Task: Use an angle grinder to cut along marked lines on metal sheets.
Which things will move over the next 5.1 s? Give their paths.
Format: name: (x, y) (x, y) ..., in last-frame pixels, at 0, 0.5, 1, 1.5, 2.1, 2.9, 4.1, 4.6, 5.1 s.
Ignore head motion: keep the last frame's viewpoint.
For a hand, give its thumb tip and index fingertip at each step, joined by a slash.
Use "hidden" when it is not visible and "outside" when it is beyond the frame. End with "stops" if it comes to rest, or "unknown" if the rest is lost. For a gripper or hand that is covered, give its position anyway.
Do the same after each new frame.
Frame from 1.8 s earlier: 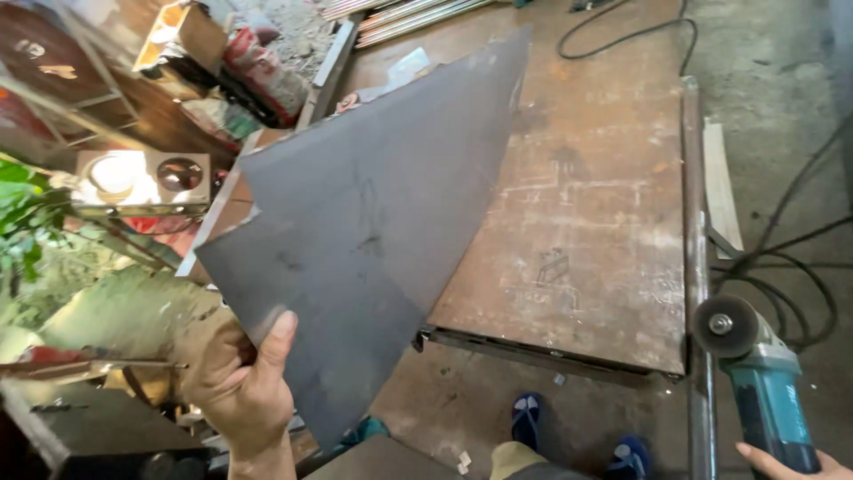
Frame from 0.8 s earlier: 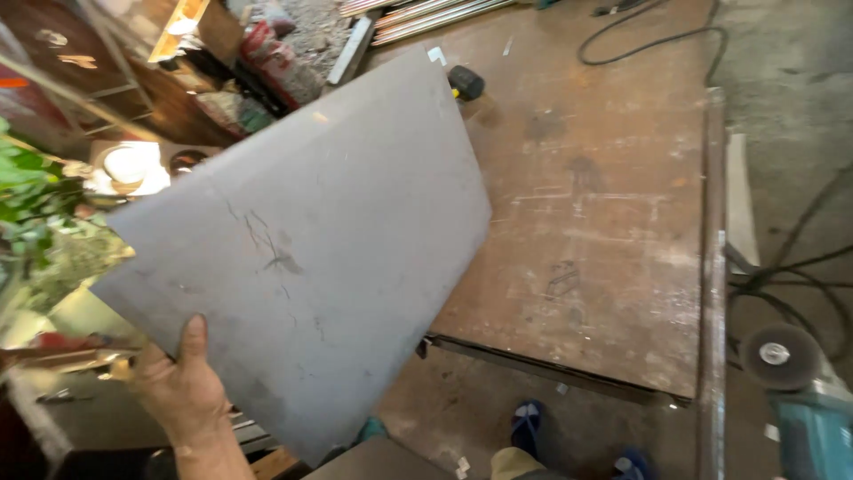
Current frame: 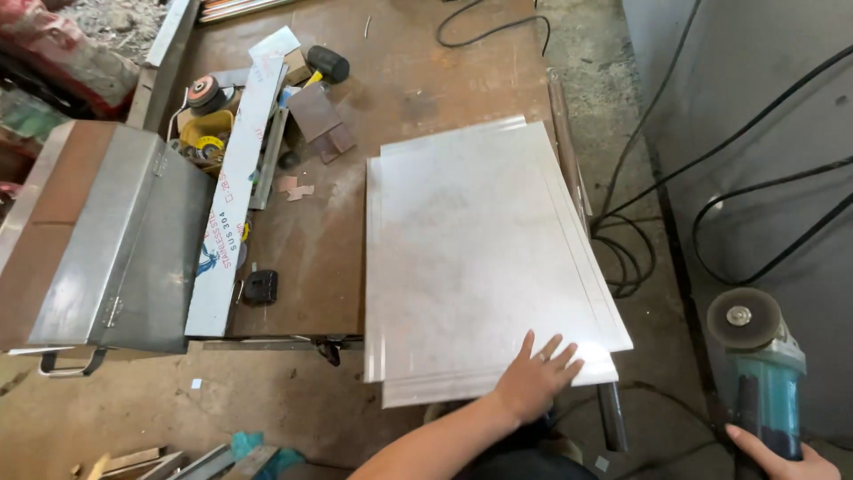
notched stainless steel sheet: (480, 260) (491, 198) (506, 184) (526, 186) stops
teal angle grinder: (762, 373) (742, 397) (625, 331) (564, 341) (570, 356) (556, 332) (480, 184) (456, 142) (456, 146)
left hand: (556, 386)/(586, 361) (432, 289)/(412, 261) (463, 278)/(438, 255) (455, 283)/(447, 242) (459, 283)/(455, 242) (461, 282)/(456, 241) (459, 274)/(457, 238) stops
right hand: (764, 453)/(738, 423) (743, 469)/(746, 455) (618, 371)/(650, 389) (567, 385)/(609, 381) (570, 403)/(609, 396) (559, 376)/(599, 372) (480, 215)/(511, 211) (455, 174)/(483, 173) (457, 174)/(484, 174)

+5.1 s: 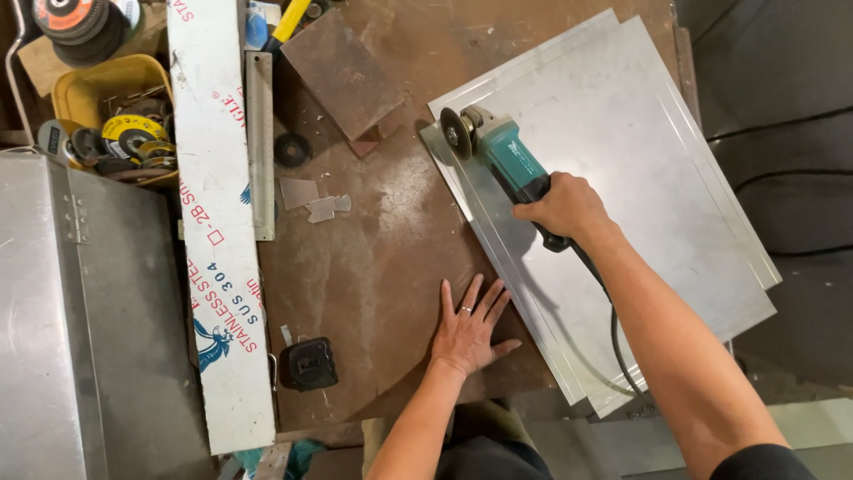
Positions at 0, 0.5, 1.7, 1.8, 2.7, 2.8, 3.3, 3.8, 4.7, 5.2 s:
notched stainless steel sheet: (600, 207) (600, 207) (600, 207) (600, 207) (580, 234) (591, 239) (630, 268) stops
teal angle grinder: (508, 160) (571, 263) (681, 475) (679, 470) (805, 458) (811, 453) (805, 450) (810, 455) (786, 376) (757, 216)
left hand: (520, 344)/(506, 290) (526, 346)/(514, 291) (525, 354)/(516, 299) (524, 356)/(516, 300) (528, 417)/(557, 394) (532, 430)/(562, 406) (604, 342)/(567, 246) (605, 344)/(567, 244) (615, 318)/(565, 251) (611, 320)/(561, 255)
right hand: (519, 214)/(549, 206) (586, 320)/(620, 302) outside outside outside outside outside outside (800, 442)/(834, 439) (757, 276)/(790, 271)

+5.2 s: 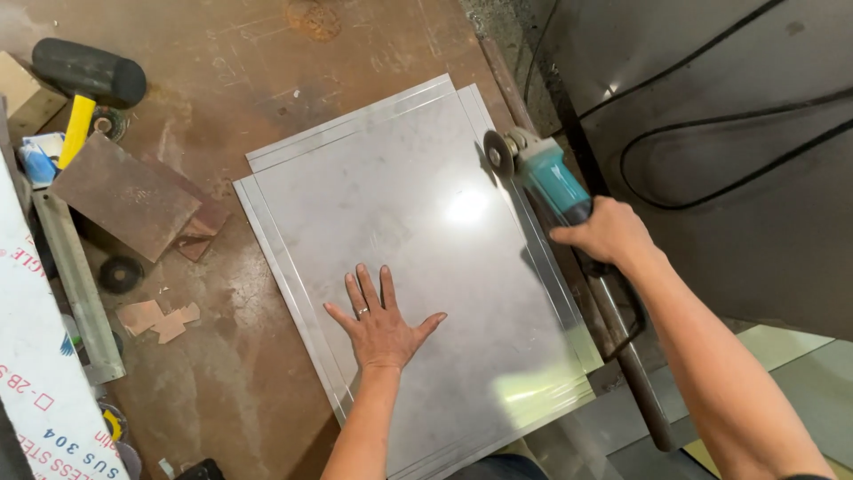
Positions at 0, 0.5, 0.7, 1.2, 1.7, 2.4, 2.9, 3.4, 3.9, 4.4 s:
notched stainless steel sheet: (413, 280) (413, 280) (413, 280) (413, 280) (413, 280) (413, 280) (413, 280) (413, 280) (413, 280) (425, 264)
teal angle grinder: (549, 180) (525, 127) (554, 188) (652, 375) (679, 403) (677, 396) (620, 293) (545, 160) (571, 210) (698, 474)
left hand: (442, 317)/(380, 267) (441, 320)/(379, 271) (443, 321)/(380, 273) (441, 316)/(377, 269) (437, 317)/(371, 269) (437, 319)/(372, 269) (436, 317)/(372, 269) (433, 319)/(370, 272) (434, 322)/(370, 273) (395, 318)/(345, 293)
right hand: (557, 240)/(595, 224) (529, 186)/(568, 171) (560, 241)/(598, 221) (666, 432)/(703, 411) (696, 469)/(734, 451) (694, 464)/(732, 443) (629, 354)/(666, 336) (549, 221)/(584, 206) (575, 265)/(615, 246) outside

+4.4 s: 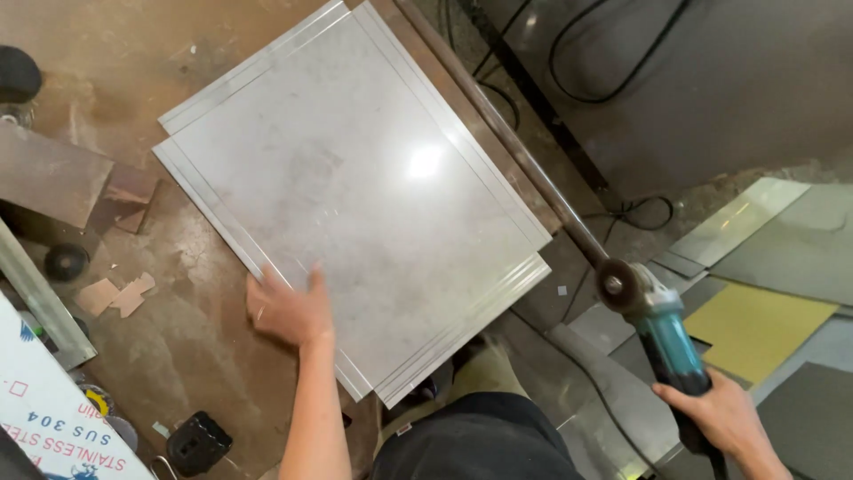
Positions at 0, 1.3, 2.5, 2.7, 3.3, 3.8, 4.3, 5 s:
notched stainless steel sheet: (349, 200) (380, 243) (391, 246) (388, 253) stops
teal angle grinder: (662, 336) (652, 261) (658, 254) (654, 253) (640, 249) (641, 245) (638, 238) (592, 198)
left hand: (339, 262)/(285, 250) (454, 321)/(470, 335) (477, 255)/(412, 193) stops
right hand: (654, 386)/(682, 384) (654, 304)/(668, 303) (673, 309)/(699, 294) (673, 305)/(702, 284) (664, 298)/(686, 273) (666, 293)/(687, 270) (662, 285)/(686, 262) (611, 245)/(634, 225)

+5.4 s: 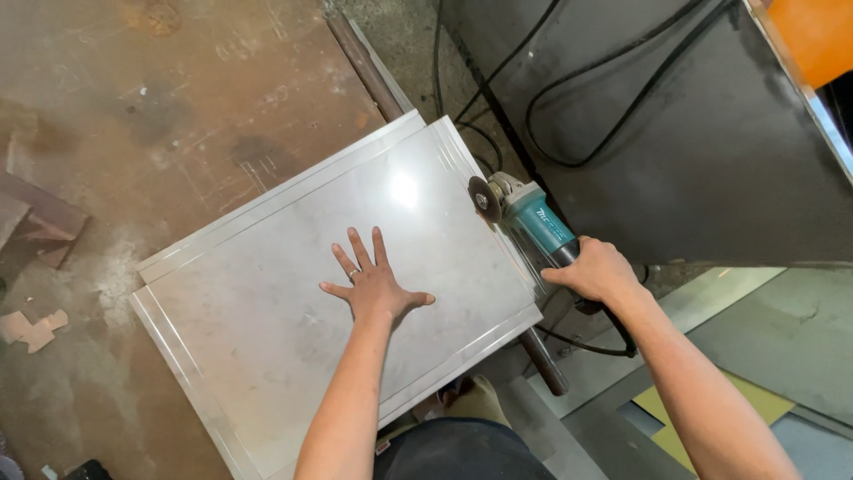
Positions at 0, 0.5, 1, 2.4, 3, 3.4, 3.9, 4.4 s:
teal angle grinder: (537, 224) (503, 171) (491, 151) (560, 268) (513, 194) (478, 144) (550, 258) (617, 366)
left hand: (433, 306)/(372, 230) (432, 308)/(373, 232) (431, 307)/(373, 232) (429, 308)/(368, 231) (427, 307)/(367, 232) (426, 306)/(367, 231) (426, 310)/(368, 234) (483, 306)/(461, 224)
right hand: (548, 275)/(579, 256) (511, 223)/(543, 205) (499, 205)/(532, 188) (570, 325)/(603, 307) (522, 249)/(555, 229) (487, 200)/(521, 183) (558, 310)/(592, 287) (628, 422)/(658, 404)

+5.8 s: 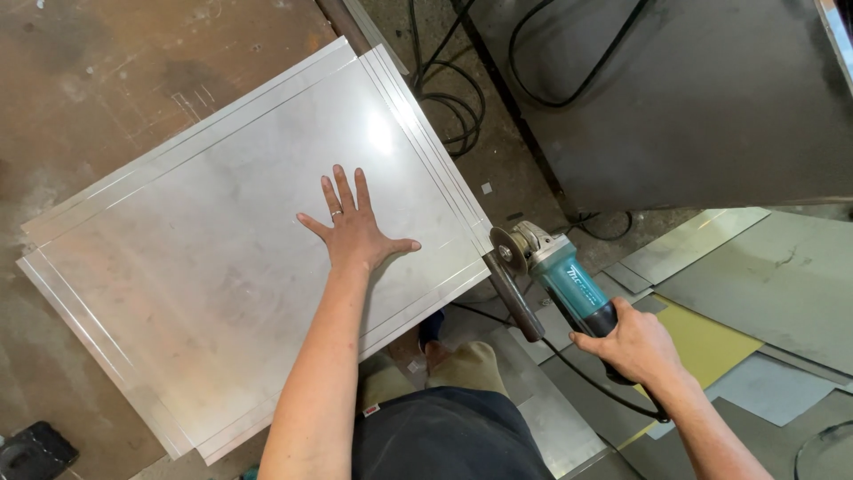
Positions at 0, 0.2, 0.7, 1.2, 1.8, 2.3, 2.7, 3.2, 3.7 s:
notched stainless steel sheet: (264, 243) (264, 243) (264, 243) (264, 243) (264, 243) (264, 243) (264, 243) (264, 243) (278, 281)
teal angle grinder: (568, 283) (568, 283) (560, 270) (536, 232) (483, 150) (442, 83) (476, 142) (536, 250) (581, 340)
left hand: (421, 257)/(356, 174) (421, 256)/(356, 174) (421, 256)/(357, 173) (421, 254)/(358, 173) (418, 254)/(357, 176) (415, 255)/(355, 174) (415, 257)/(357, 176) (414, 257)/(353, 176) (472, 254)/(433, 185)
right hand: (576, 338)/(613, 319) (576, 338)/(613, 318) (570, 328)/(606, 306) (545, 289)/(582, 266) (489, 207)/(527, 185) (449, 146)/(488, 128) (482, 200)/(520, 178) (544, 305)/(580, 284) (579, 392)/(608, 386)

